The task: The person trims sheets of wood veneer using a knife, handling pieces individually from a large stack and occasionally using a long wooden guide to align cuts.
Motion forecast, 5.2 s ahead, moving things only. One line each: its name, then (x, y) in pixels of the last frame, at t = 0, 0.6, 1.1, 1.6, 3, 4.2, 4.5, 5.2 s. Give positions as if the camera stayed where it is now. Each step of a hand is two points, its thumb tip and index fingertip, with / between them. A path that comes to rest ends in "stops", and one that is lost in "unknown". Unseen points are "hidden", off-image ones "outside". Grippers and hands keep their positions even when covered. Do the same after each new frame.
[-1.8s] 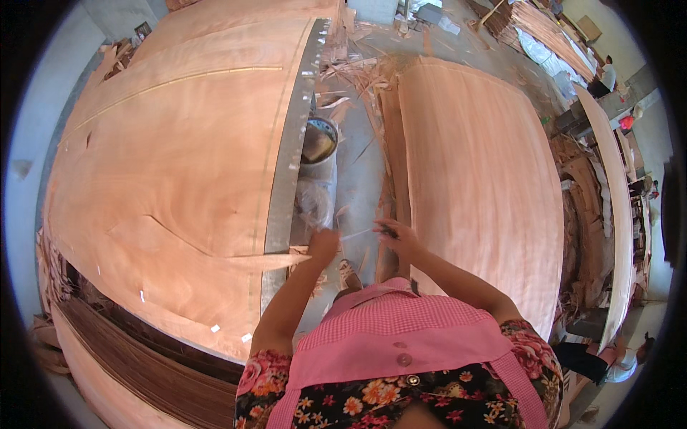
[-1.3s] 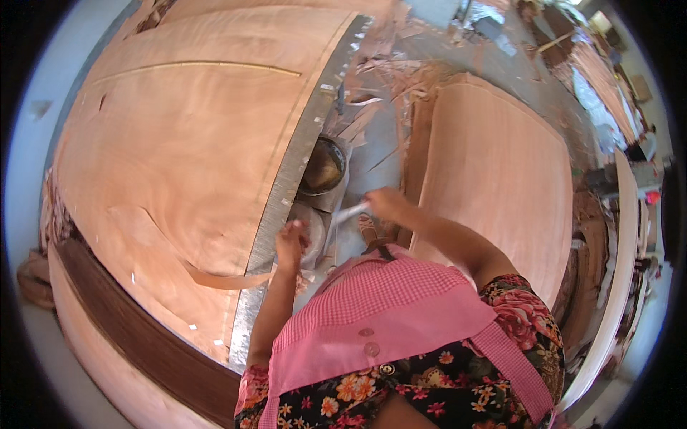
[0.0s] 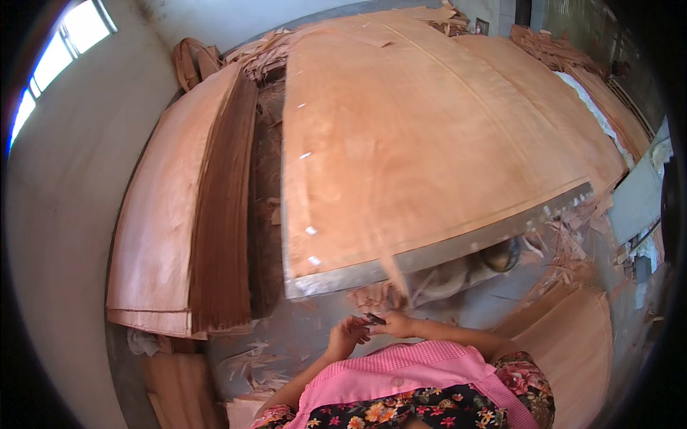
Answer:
black flat knife: (375, 319) (252, 307) (281, 243) (300, 186) (320, 201) (351, 126) (291, 86) (296, 63)
narrow veneer strip: (384, 255) (384, 255) (384, 255) (384, 255) (384, 255) (370, 98) (302, 69) (288, 46)
white tape strip: hidden hidden (269, 253) (291, 188) hidden hidden hidden hidden
left hand: (362, 331)/(360, 329) (232, 320)/(232, 316) (257, 210)/(263, 204) (290, 174)/(295, 165) (300, 212)/(310, 197) (257, 138)/(262, 131) (262, 100)/(264, 88) (282, 49)/(281, 50)
right hand: (374, 329)/(370, 327) (251, 308)/(248, 298) (272, 239)/(269, 241) (290, 187)/(290, 192) (313, 203)/(316, 205) (345, 126)/(352, 129) (289, 88)/(292, 86) (297, 60)/(297, 64)

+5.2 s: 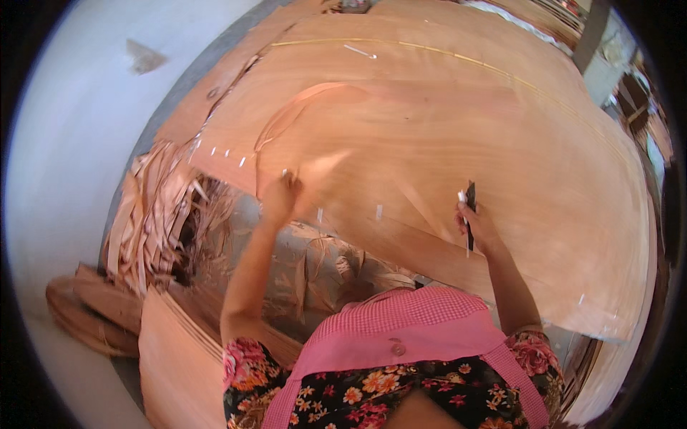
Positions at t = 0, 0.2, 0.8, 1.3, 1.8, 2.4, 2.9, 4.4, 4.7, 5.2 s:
black flat knife: (470, 214) (432, 233) (436, 233) (330, 164) (254, 156) (235, 135) (223, 127) (262, 123) (239, 138) (330, 80)
narrow veneer strip: (333, 163) (366, 108) (315, 94) (159, 183) (190, 162) (146, 131) (165, 156) hidden hidden hidden
wide veneer strip: (397, 97) (397, 97) (356, 70) (195, 101) (221, 154) (170, 113) (186, 132) hidden hidden hidden
left hand: (303, 181)/(296, 184) (325, 115)/(325, 110) (297, 96)/(305, 79) (157, 181)/(156, 180) (185, 155)/(188, 149) (136, 134)/(135, 136) (197, 169)/(198, 166) (279, 99)/(280, 104) (284, 90)/(286, 91) (414, 63)/(423, 63)
right hand: (461, 205)/(457, 212) (431, 220)/(426, 224) (433, 217)/(430, 219) (320, 159)/(320, 164) (247, 158)/(250, 162) (229, 137)/(232, 142) (220, 127)/(223, 130) (266, 119)/(265, 120) (245, 135)/(247, 138) (332, 82)/(340, 80)

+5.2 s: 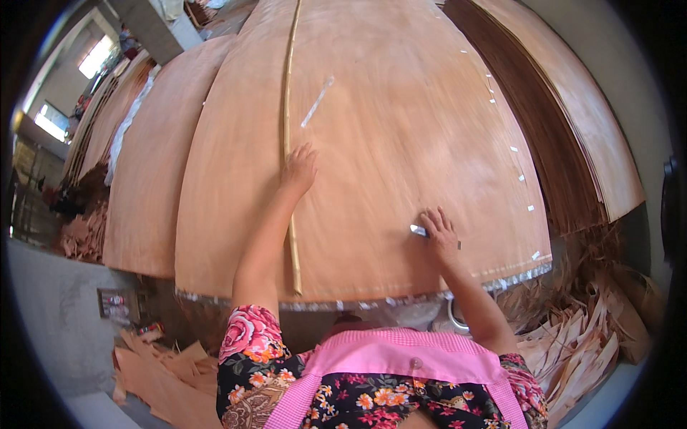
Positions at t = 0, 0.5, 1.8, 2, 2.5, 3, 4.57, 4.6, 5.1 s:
black flat knife: (435, 236) (424, 238) (425, 241) (426, 241) (423, 307) (469, 332) (435, 279) (404, 280) (396, 272)
white tape strip: (317, 103) (328, 96) (342, 97) (369, 192) (391, 353) (451, 380) hidden hidden hidden
left hand: (315, 167)/(314, 152) (329, 90)/(324, 89) (341, 109)/(342, 98) (351, 206)/(357, 196) (369, 316)/(378, 290) (432, 350)/(449, 323) (196, 285)/(180, 284) (192, 282)/(175, 282) (195, 280)/(194, 277)
right hand: (436, 231)/(430, 217) (428, 231)/(425, 222) (426, 236)/(424, 226) (425, 234)/(422, 224) (406, 304)/(401, 293) (463, 330)/(448, 317) (430, 286)/(432, 272) (399, 286)/(402, 272) (291, 309)/(302, 297)

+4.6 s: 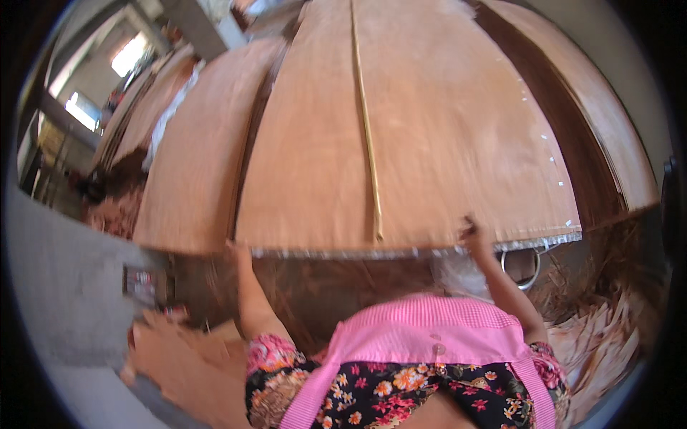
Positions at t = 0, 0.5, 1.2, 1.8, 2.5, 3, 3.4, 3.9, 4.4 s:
black flat knife: (469, 228) (462, 222) (451, 213) (443, 231) (608, 204) (645, 198) (658, 189) hidden (655, 192)
long bamboo stick: (364, 107) (364, 107) (357, 258) (417, 255) (586, 221) (638, 216) (653, 207) (665, 198) (662, 200)
large taped veneer sheet: (406, 118) (393, 103) (459, 125) (487, 129) (538, 133) (605, 123) (628, 128) (638, 142) (629, 136)
left hand: (249, 240)/(229, 239) (257, 233)/(256, 231) (373, 271)/(353, 264) (447, 257)/(433, 232) (513, 250)/(516, 232) (597, 188)/(598, 179) (638, 168)/(639, 164) (642, 190)/(642, 186) (634, 200)/(634, 195)
right hand: (465, 234)/(466, 222) (364, 258)/(374, 247) (440, 202)/(442, 211) (440, 220)/(433, 229) (605, 190)/(605, 196) (642, 191)/(642, 195) (656, 182)/(656, 185) (663, 183)/(663, 183) (655, 192)/(655, 192)

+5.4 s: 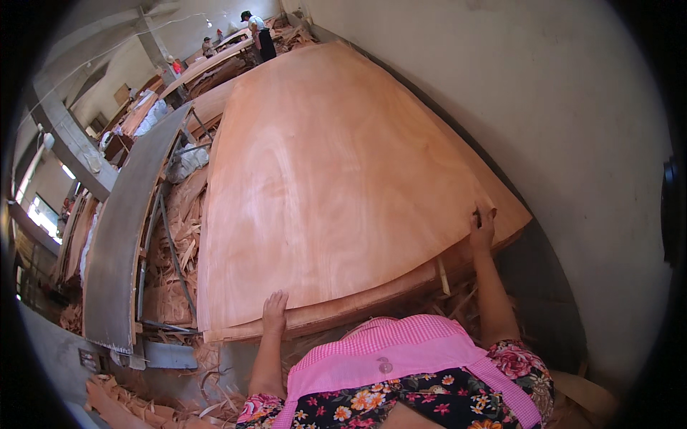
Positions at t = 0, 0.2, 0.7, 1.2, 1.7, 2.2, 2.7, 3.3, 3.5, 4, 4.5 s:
black flat knife: (477, 219) (486, 234) (489, 228) (499, 227) (497, 233) (501, 249) (491, 266) (563, 273) (556, 267) (326, 269) (174, 297)
long bamboo stick: (443, 277) (443, 277) (443, 277) (443, 277) (443, 277) (443, 277) (488, 255) (490, 148) (465, 126) (202, 172) (110, 260)
large taped veneer sheet: (333, 182) (338, 182) (333, 190) (319, 219) (353, 229) (334, 189) stops
left hand: (283, 307)/(286, 295) (288, 317)/(292, 304) (299, 312)/(300, 299) (316, 313)/(313, 297) (320, 321)/(318, 306) (314, 323)/(313, 310) (314, 323)/(316, 312) (321, 326)/(320, 312) (318, 329)/(313, 313) (271, 403)/(271, 394) (225, 423)/(223, 419)
right hand: (473, 221)/(479, 206) (480, 240)/(483, 227) (482, 241)/(486, 228) (486, 234)/(492, 228) (485, 240)/(491, 233) (489, 246)/(496, 243) (487, 270)/(493, 263) (560, 274)/(565, 267) (550, 267)/(558, 258) (310, 257)/(312, 256) (164, 289)/(165, 290)

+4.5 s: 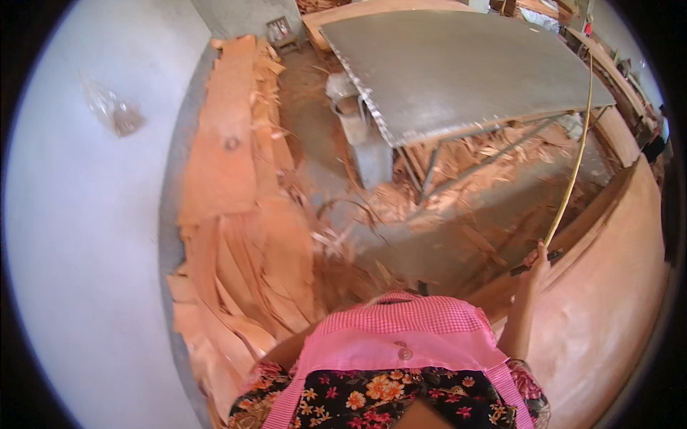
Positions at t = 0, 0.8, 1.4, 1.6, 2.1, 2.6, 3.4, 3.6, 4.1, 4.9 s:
black flat knife: (536, 263) (386, 74) (355, 36) (343, 28) (319, 14) (325, 35) (333, 71) (337, 55) (353, 3) outside
long bamboo stick: (581, 150) (385, 5) outside outside outside (344, 4) (348, 24) (347, 24) (339, 12) (334, 18)
ragged veneer piece: hidden hidden hidden (372, 23) (372, 23) (372, 23) (372, 23) (350, 38) (364, 33) (376, 31)
left hand: (348, 325)/(349, 312) (271, 140)/(275, 134) (214, 125)/(212, 128) (223, 116)/(222, 119) (290, 30)/(293, 31) (311, 26)/(311, 27) (321, 40)/(319, 40) (320, 39)/(320, 40) (307, 27)/(305, 27) (273, 37)/(272, 38)
right hand: (542, 242)/(539, 241) (389, 64)/(388, 66) (355, 29)/(356, 31) (344, 22)/(345, 24) (317, 13)/(317, 14) (322, 34)/(323, 35) (332, 69)/(334, 72) (335, 70)/(338, 73) (349, 6)/(354, 6) outside

